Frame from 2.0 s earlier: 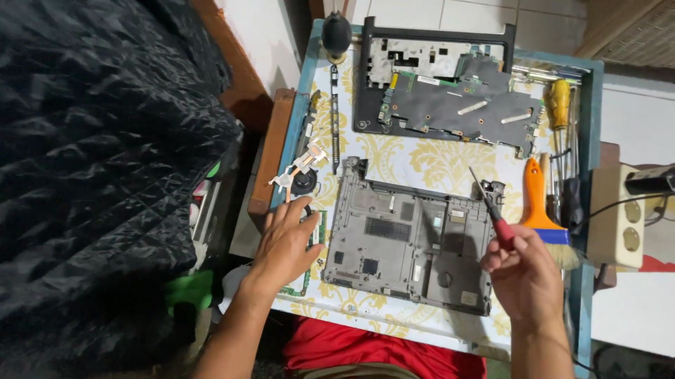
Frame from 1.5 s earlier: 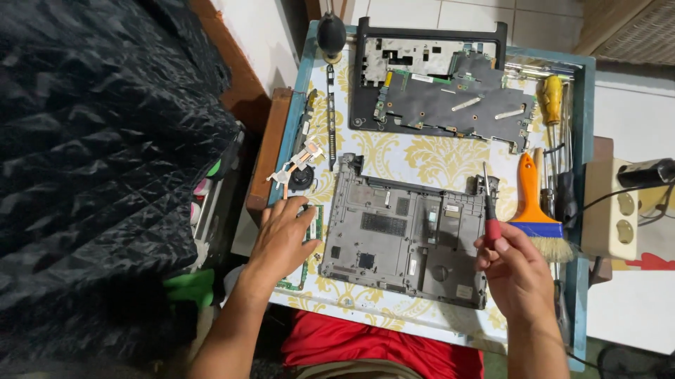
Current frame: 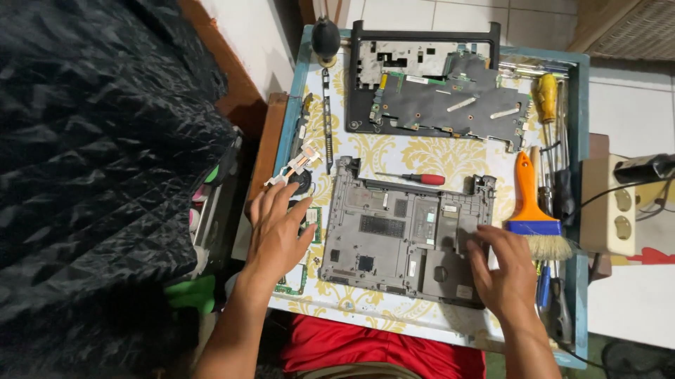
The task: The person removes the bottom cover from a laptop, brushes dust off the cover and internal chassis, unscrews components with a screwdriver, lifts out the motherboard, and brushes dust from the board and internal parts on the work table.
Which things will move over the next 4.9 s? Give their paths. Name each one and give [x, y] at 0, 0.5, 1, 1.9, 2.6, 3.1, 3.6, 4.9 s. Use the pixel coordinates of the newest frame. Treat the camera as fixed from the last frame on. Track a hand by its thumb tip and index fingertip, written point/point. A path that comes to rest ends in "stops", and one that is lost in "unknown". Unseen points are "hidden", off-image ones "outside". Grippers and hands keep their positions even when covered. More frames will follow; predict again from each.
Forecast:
laptop motherboard with black film: [451, 104] [451, 104] [447, 106] [423, 201] [406, 243] [394, 244] stops
orange-handled paintbrush: [529, 211] [529, 211] [529, 211] [529, 211] [529, 211] [529, 211] [524, 208] [513, 230]
left hand: [313, 226]/[307, 200] [377, 126]/[410, 98] [383, 119]/[428, 67] [351, 221]/[392, 167] [337, 251]/[380, 218] [463, 265]/[484, 231] [490, 269]/[463, 249] [429, 249]/[418, 248]
right hand: [472, 248]/[476, 236] [480, 256]/[482, 249] [486, 255]/[488, 245] [540, 245]/[541, 224] [491, 284]/[492, 260] [502, 276]/[503, 261] [516, 241]/[531, 205] [495, 227]/[505, 215]

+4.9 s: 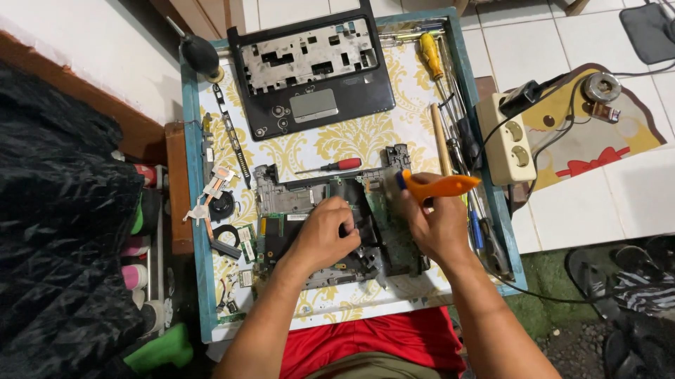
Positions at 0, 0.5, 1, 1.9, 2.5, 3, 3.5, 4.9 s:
orange-handled paintbrush: [425, 189] [402, 190] [358, 245] [373, 173] [377, 154] [389, 157] [373, 184] [395, 237]
left hand: [357, 233]/[345, 235] [353, 238]/[339, 237] [358, 205]/[343, 212] [364, 211]/[345, 201] [358, 221]/[347, 223] [359, 222]/[348, 211] [359, 221]/[342, 169] [360, 226]/[347, 180]
right hand: [406, 193]/[413, 178] [386, 202]/[392, 184] [364, 249]/[350, 232] [370, 190]/[362, 177] [370, 166]/[367, 152] [382, 172]/[381, 162] [375, 200]/[384, 200] [400, 247]/[379, 233]

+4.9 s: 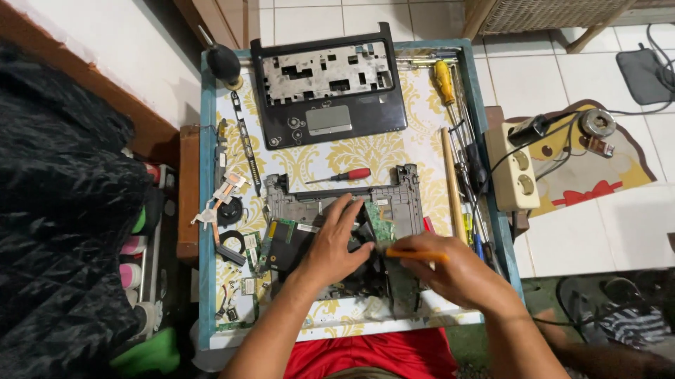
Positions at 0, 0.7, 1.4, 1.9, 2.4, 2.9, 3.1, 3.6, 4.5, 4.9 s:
orange-handled paintbrush: [406, 255] [441, 266] [433, 321] [419, 310] [480, 267] [402, 264] [402, 250] [344, 294] [355, 280] [433, 254]
left hand: [372, 242]/[361, 195] [375, 244]/[365, 244] [379, 297]/[368, 301] [379, 298]/[371, 298] [363, 302]/[354, 293] [282, 266]/[262, 243] [283, 261]/[259, 235] [276, 244]/[268, 238] [281, 248]/[280, 247] [269, 249]/[279, 227]
right hand: [412, 265]/[392, 249] [434, 279]/[427, 258] [439, 336]/[417, 320] [421, 322]/[401, 305] [456, 267]/[459, 250] [394, 263]/[387, 242] [397, 259]/[396, 235] [336, 291]/[329, 282] [354, 293]/[332, 261] [413, 269]/[408, 244]

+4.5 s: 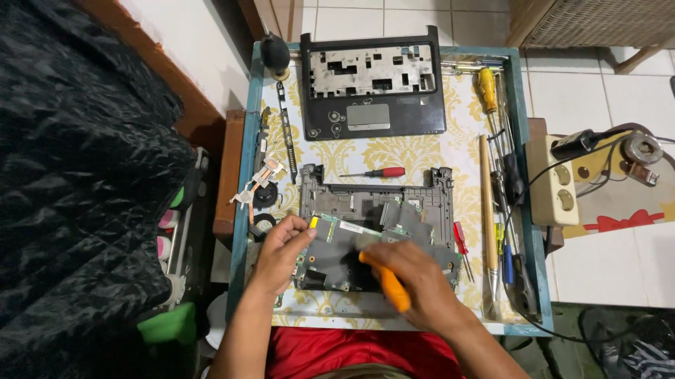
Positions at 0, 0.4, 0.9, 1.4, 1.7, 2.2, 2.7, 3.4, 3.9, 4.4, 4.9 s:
laptop motherboard with black film: [376, 253] [372, 246] [387, 192] [407, 196] [408, 203] [381, 193] [397, 192] [372, 203] [392, 214] [389, 204] [379, 208]
orange-handled paintbrush: [384, 274] [465, 258] [424, 259] [432, 243] [448, 235] [385, 315] [439, 231] [438, 265] [447, 286] [442, 249] [495, 220]
left hand: [311, 235]/[311, 234] [301, 234]/[312, 215] [341, 258]/[338, 220] [355, 281]/[352, 247] [346, 284]/[348, 247] [331, 267]/[329, 234] [344, 284]/[340, 244] [260, 239]/[334, 220] [313, 273]/[339, 224] [340, 298]/[351, 240] [329, 303]/[347, 246]
right hand: [381, 286]/[363, 253] [442, 270]/[439, 246] [408, 258]/[402, 232] [420, 243]/[418, 223] [425, 251]/[420, 230] [383, 321]/[367, 307] [430, 242]/[424, 219] [420, 247]/[428, 229] [441, 268]/[431, 251] [447, 221]/[449, 201] [469, 215]/[473, 196]

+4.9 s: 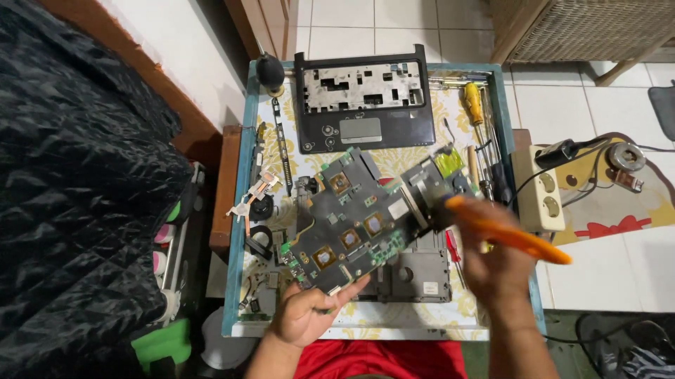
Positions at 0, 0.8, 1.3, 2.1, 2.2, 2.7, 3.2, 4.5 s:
laptop motherboard with black film: [373, 214] [392, 235] [381, 230] [355, 222] [356, 227] [353, 252] stops
orange-handled paintbrush: [483, 223] [411, 234] [473, 245] [477, 227] [476, 236] [434, 275] [449, 274] [454, 265]
left hand: [326, 307]/[343, 251] [349, 316]/[374, 265] [328, 310]/[350, 259] [297, 291]/[317, 248] [300, 292]/[322, 249] [293, 303]/[311, 264] [302, 286]/[278, 259] [409, 266]/[402, 268]
right hand: [459, 219]/[461, 200] [396, 219]/[397, 200] [436, 251]/[443, 240] [465, 235]/[456, 219] [462, 247]/[453, 229] [424, 296]/[426, 290] [437, 290]/[438, 266] [440, 276]/[430, 272]

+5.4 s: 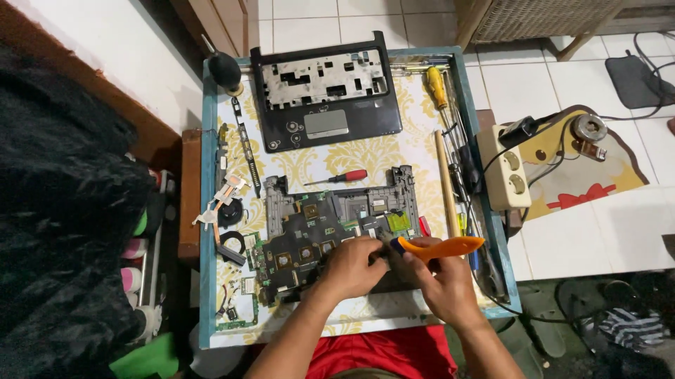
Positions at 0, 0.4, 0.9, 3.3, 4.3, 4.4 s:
orange-handled paintbrush: [424, 251] [417, 275] [462, 214] [441, 207] stops
left hand: [380, 262]/[374, 261] [390, 253]/[378, 262] [375, 290]/[388, 257] outside [221, 241]/[212, 243] [216, 241]/[209, 245]
right hand: [410, 260]/[410, 252] [406, 291]/[402, 280] [447, 240]/[466, 209] [351, 230]/[346, 217] [357, 236]/[350, 225] [357, 235]/[349, 225]

